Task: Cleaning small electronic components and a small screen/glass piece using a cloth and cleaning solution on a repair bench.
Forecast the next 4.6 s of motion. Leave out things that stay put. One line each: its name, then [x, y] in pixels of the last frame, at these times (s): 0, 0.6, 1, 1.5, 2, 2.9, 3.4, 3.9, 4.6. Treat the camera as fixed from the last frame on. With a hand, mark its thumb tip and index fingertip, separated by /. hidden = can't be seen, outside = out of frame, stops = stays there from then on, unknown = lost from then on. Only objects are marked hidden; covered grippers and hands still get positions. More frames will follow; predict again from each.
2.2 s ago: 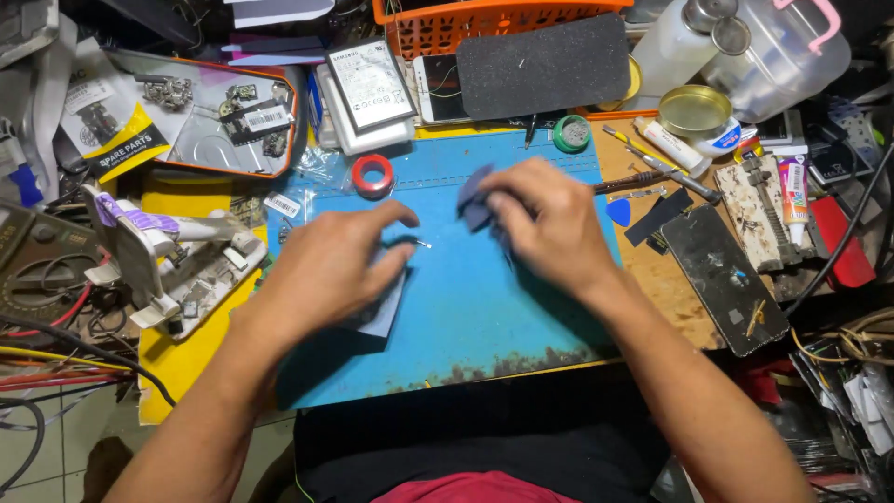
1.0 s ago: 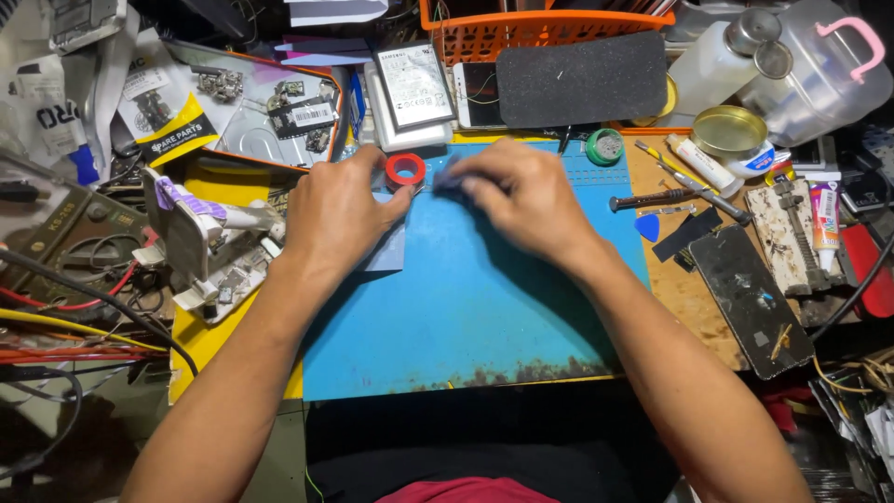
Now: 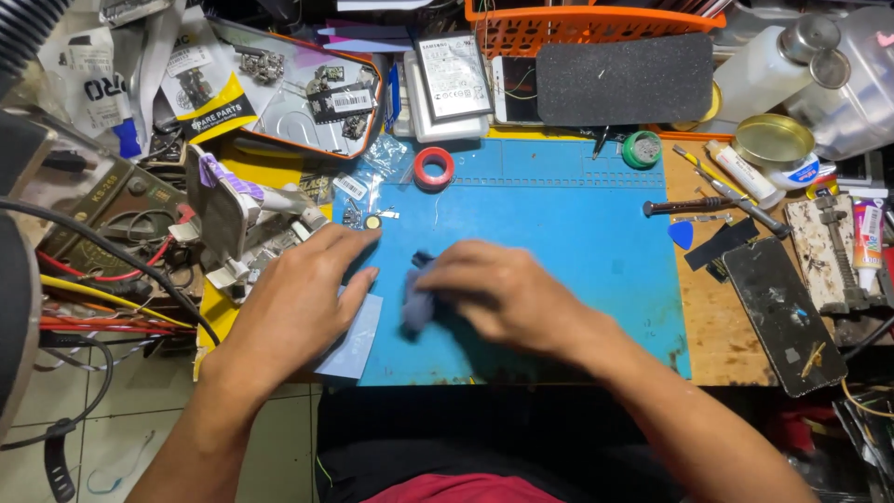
dark blue-grey cloth: [418, 298] [443, 292] [465, 309] [612, 368] [695, 410] outside [561, 292] [446, 299] [463, 288]
translucent square film sheet: [352, 338] [342, 291] [403, 283] [417, 264] [468, 258] [519, 260] [551, 261] stops
dark copper precision screwdriver: [684, 207] [684, 207] [684, 207] [684, 207] [684, 207] [684, 207] [669, 211] [737, 224] [673, 225]
silver precision screwdriver: [749, 208] [749, 208] [749, 208] [749, 208] [749, 208] [749, 208] [749, 208] [749, 208] [701, 191]
left hand: [369, 270]/[380, 236] [348, 205]/[349, 192] [422, 217]/[420, 217] [419, 214]/[422, 211] [473, 222]/[476, 212] [657, 236]/[648, 198] [556, 294]/[573, 278] [436, 301]/[458, 277] [457, 290]/[476, 266]
right hand: [459, 272]/[428, 264] [486, 295]/[465, 263] [517, 299]/[473, 285] [653, 365]/[635, 380] [733, 404]/[709, 412] outside [703, 211]/[692, 194] [778, 221]/[758, 205] [673, 202]/[682, 173]

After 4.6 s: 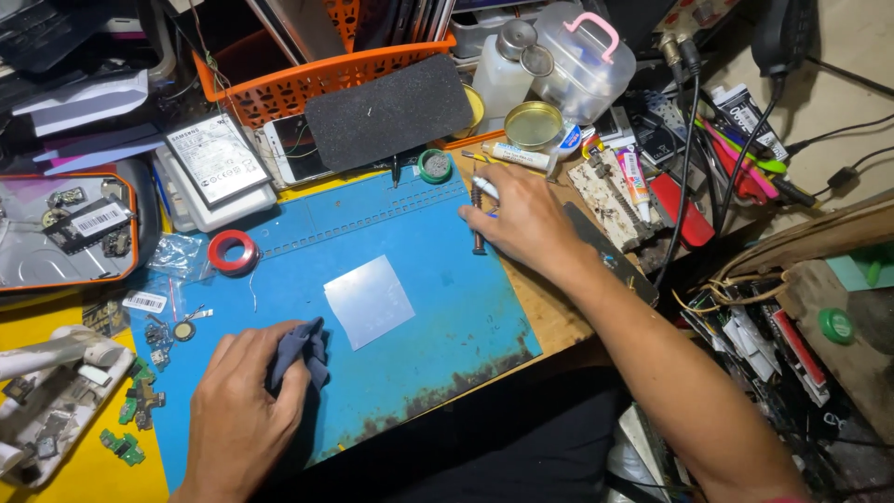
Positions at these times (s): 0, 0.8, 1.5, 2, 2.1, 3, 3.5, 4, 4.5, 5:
dark blue-grey cloth: [300, 355] [298, 345] [313, 349] [290, 353] [290, 354] [289, 347] [281, 355] [266, 348] stops
dark copper precision screwdriver: [478, 224] hidden hidden [564, 194] [564, 194] hidden hidden hidden hidden [571, 209]
silver precision screwdriver: [487, 187] [514, 159] [552, 180] [585, 199] stops
blue pry pick: [492, 225] [492, 225] [492, 225] [492, 225] [492, 225] [492, 225] [492, 225] [484, 225] [532, 186] [532, 186]
black card with gold pattern: [535, 245] [535, 245] [535, 245] [535, 245] [535, 245] [529, 237] [535, 239] [517, 175] [523, 185] [523, 185]
flat black strip: [524, 230] [524, 230] [524, 230] [524, 230] [524, 230] [504, 193] [498, 198] stops
left hand: [294, 361]/[308, 328] [298, 345]/[296, 314] [343, 350]/[319, 296] [290, 372]/[279, 315] [293, 369]/[280, 311] [304, 379]/[283, 326] [280, 381]/[260, 336] [251, 366]/[243, 338] [257, 362]/[248, 334] [256, 364]/[242, 338]
right hand: [474, 203]/[475, 174] [528, 170]/[519, 154] [498, 204]/[503, 209] [577, 232]/[581, 214] [587, 270]/[592, 241] [509, 205]/[513, 195] [529, 243]/[522, 231] [491, 232]/[480, 211] [545, 238]/[542, 220] [584, 211]/[577, 209]

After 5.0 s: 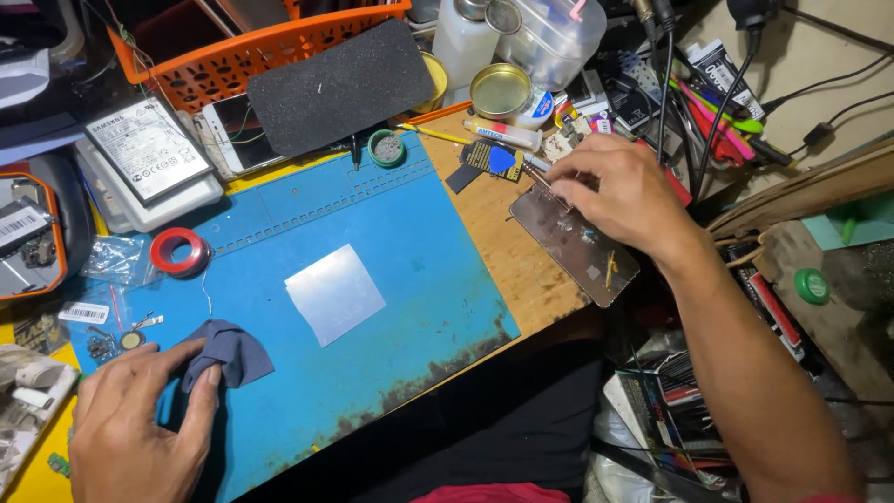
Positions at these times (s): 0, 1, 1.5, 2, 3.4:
dark blue-grey cloth: [228, 355] [227, 353] [224, 357] [228, 358] [382, 345]
left hand: [216, 370]/[198, 343] [242, 376]/[207, 333] [266, 359]/[222, 308] [244, 366]/[208, 323] [369, 349]/[366, 292]
right hand: [555, 183]/[548, 181] [575, 191]/[573, 191] [635, 302]/[628, 291] [617, 308]/[615, 312] [463, 393]/[460, 329]

